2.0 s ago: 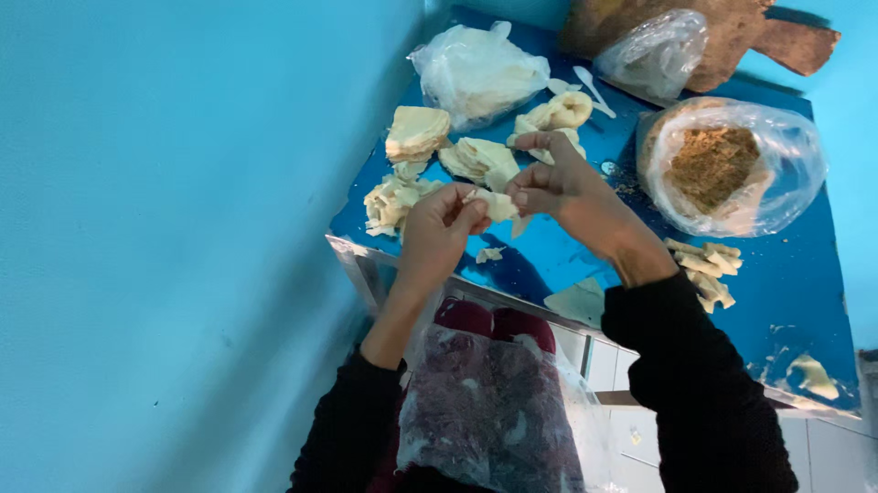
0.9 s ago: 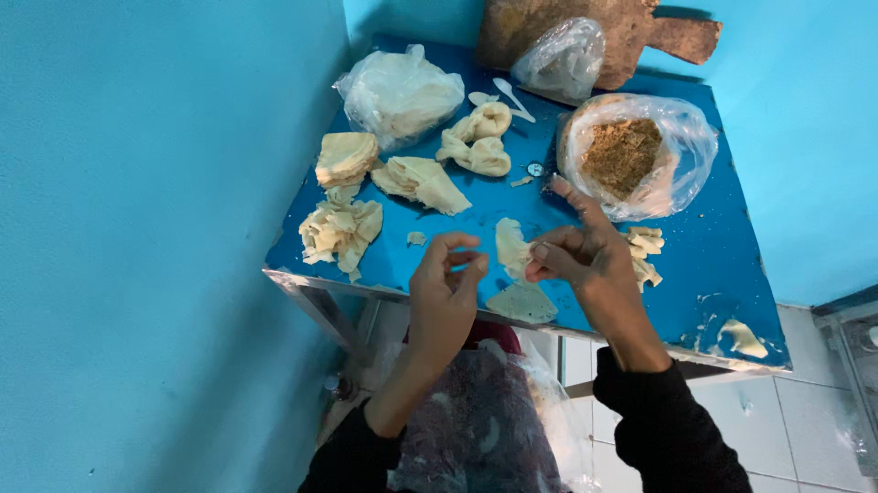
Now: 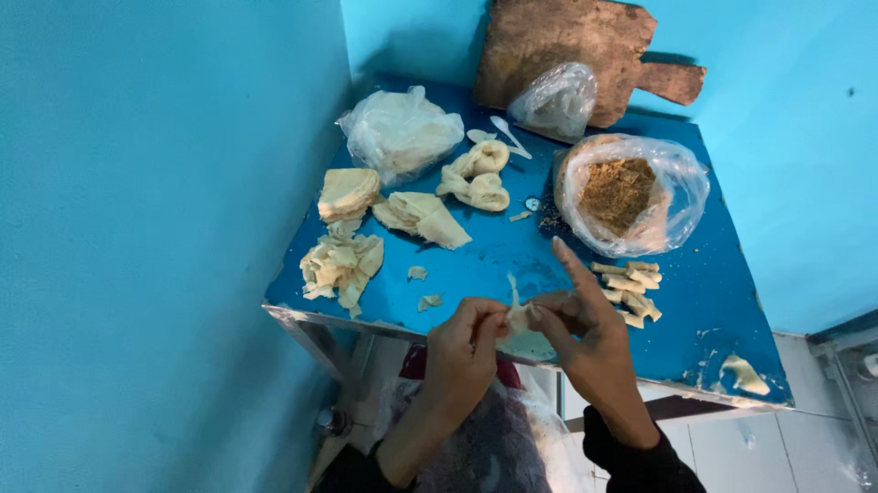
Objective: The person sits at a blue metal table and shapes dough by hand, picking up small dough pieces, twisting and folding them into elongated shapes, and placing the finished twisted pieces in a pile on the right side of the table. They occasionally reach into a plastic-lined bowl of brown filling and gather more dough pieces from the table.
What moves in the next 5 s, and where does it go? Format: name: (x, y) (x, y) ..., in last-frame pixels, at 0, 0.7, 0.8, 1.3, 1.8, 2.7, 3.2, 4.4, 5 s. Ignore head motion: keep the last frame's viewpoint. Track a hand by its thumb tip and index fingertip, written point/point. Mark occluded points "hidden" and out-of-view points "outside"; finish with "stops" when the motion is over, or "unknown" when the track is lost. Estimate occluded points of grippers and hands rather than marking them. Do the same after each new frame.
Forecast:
torn dough wrapper scrap: (517, 314) (529, 314) (520, 316) (511, 310) (546, 289) (564, 293) (532, 316) hidden hidden
left hand: (499, 310)/(499, 306) (501, 317)/(493, 294) (514, 320)/(506, 293) (511, 321)/(497, 307) (415, 260)/(407, 253) (432, 306)/(452, 274) (531, 316)/(524, 317) (509, 330)/(515, 319) (505, 335)/(492, 330)
right hand: (535, 318)/(562, 247) (558, 305)/(571, 259) (553, 306)/(562, 259) (521, 317)/(535, 256) (549, 287)/(562, 238) (574, 287)/(590, 249) (545, 312)/(558, 268) (605, 196)/(619, 166) (618, 188)/(636, 167)

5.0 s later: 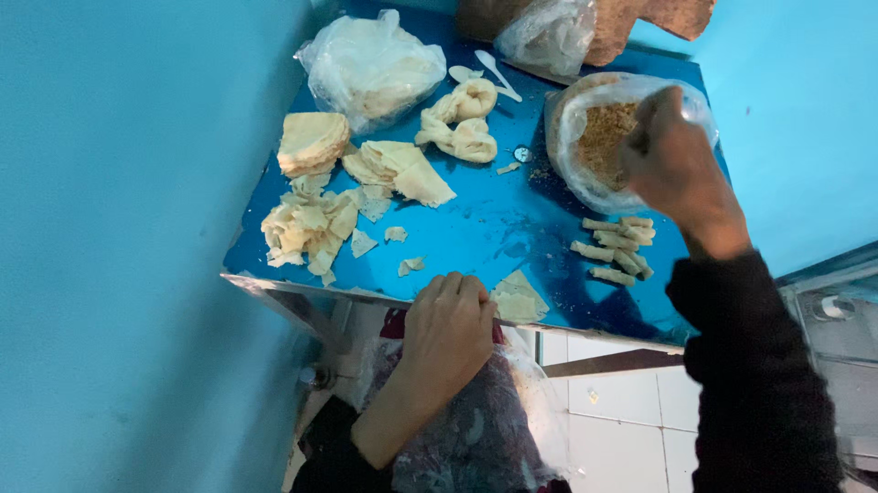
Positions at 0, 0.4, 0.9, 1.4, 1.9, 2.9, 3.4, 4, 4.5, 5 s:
thin dough wrapper, filled and rolled: (517, 297) (517, 297) (517, 297) (520, 303) (515, 295) (515, 297) (517, 290) (514, 298) (513, 286) (564, 265)
left hand: (494, 307)/(479, 302) (492, 306)/(479, 303) (498, 308)/(488, 304) (498, 325)/(506, 312) (492, 323)/(505, 309) (500, 305)/(506, 307) (496, 317)/(501, 305) (491, 332)/(490, 313) (466, 301)/(463, 253) (442, 298)/(453, 265)
right hand: (624, 141)/(648, 115) (504, 310)/(513, 289) (556, 314)/(558, 285) (560, 317)/(552, 279) (533, 336)/(538, 282) (530, 311)/(529, 271) (530, 317)/(530, 279) (547, 324)/(533, 290) (576, 316)/(542, 249) (566, 271)/(586, 225)

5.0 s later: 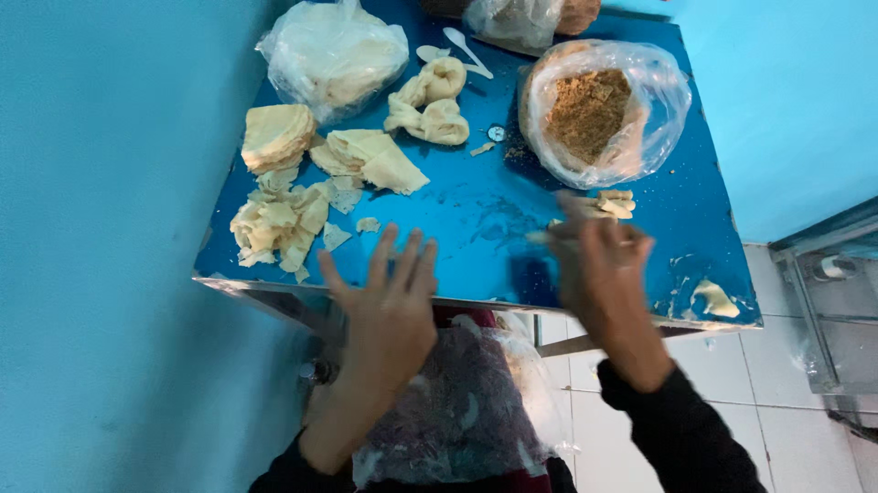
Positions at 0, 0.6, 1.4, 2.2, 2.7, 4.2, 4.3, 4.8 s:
thin dough wrapper, filled and rolled: (540, 237) (593, 231) stops
thin dough wrapper, filled and rolled: hidden hidden (485, 282) (489, 355) (490, 383) (479, 356) (479, 364) (483, 368)
left hand: (420, 280)/(428, 246) (373, 230)/(360, 194) (458, 261)/(467, 249) (503, 377)/(500, 366) (481, 388)/(473, 374) stops
right hand: (544, 243)/(559, 194) (396, 157)/(394, 100) (517, 273)/(515, 227) (583, 297)/(600, 266) (573, 358)/(582, 332) (501, 392)/(525, 353) (497, 395)/(521, 354) (505, 387)/(523, 343)

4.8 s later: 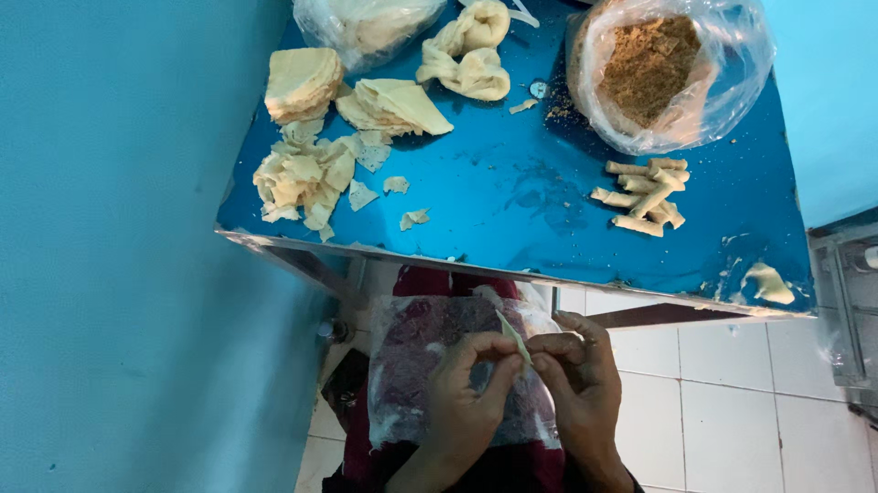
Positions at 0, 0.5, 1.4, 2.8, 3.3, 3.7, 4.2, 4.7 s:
thin dough wrapper, filled and rolled: (516, 340) (512, 339) (522, 343) (540, 361) (654, 277) (541, 243) (548, 270) (535, 266)
flat triangular dough wrapper: hidden hidden hidden (492, 357) (390, 218) (399, 191) stops
left hand: (515, 359)/(510, 347) (506, 349)/(499, 335) (520, 367)/(513, 351) (475, 337)/(477, 334) (392, 234)/(382, 230) (495, 265)/(503, 235) (517, 293)/(533, 273) (523, 254)/(527, 251)
right hand: (538, 360)/(560, 317) (524, 371)/(551, 312) (540, 355)/(564, 310) (566, 353)/(576, 318) (657, 273)/(712, 238) (691, 297)/(705, 250) (789, 370)/(781, 299) (589, 301)/(635, 237)

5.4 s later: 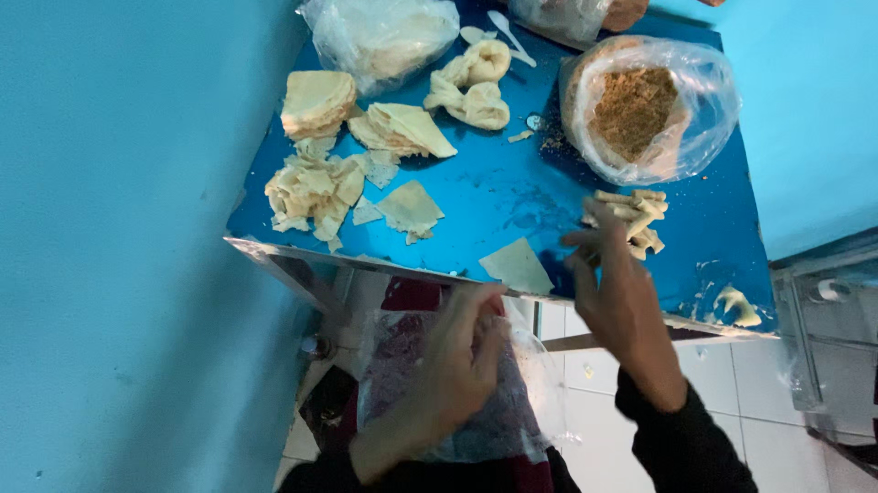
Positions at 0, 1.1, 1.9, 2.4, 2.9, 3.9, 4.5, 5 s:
thin dough wrapper, filled and rolled: (517, 267) (517, 267) (517, 267) (517, 267) (517, 267) (523, 258) (520, 260) (515, 246)
left hand: (502, 329)/(497, 291) (508, 310)/(525, 282) (481, 269)/(473, 255) (484, 266)/(475, 264) (500, 272)/(494, 267) (507, 264)/(511, 259) (503, 263)/(510, 258) (491, 273)/(505, 254)
right hand: (572, 261)/(588, 203) (654, 208)/(631, 185) (622, 119)/(657, 85) (533, 289)/(529, 261) (559, 283)/(563, 246) (533, 271)/(538, 226) stops

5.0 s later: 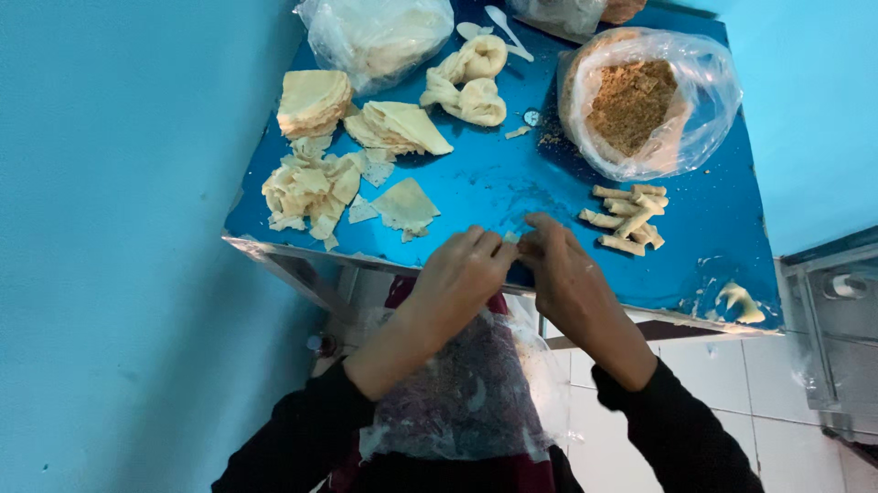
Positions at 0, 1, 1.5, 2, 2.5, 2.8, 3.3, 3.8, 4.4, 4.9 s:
thin dough wrapper, filled and rolled: (513, 242) (531, 242) (622, 207) stops
flat triangular dough wrapper: (405, 205) (409, 205) (475, 234) (525, 263) (520, 246) (526, 263) stops
left hand: (490, 270)/(503, 250) (417, 215)/(402, 214) (456, 206)/(461, 230) (513, 250)/(509, 250) (543, 291)/(540, 246) (512, 294)/(508, 264) (507, 297)/(519, 273) (501, 298)/(513, 278) (507, 293)/(502, 272) (501, 284)/(496, 272)
right hand: (533, 261)/(531, 222) (537, 246)/(548, 210) (527, 256)/(561, 196) (545, 242)/(563, 184) (598, 242)/(624, 192) (747, 355)/(736, 308) (572, 271)/(531, 244) (562, 317)/(539, 266) (592, 111)/(611, 66) (627, 109)/(664, 75)

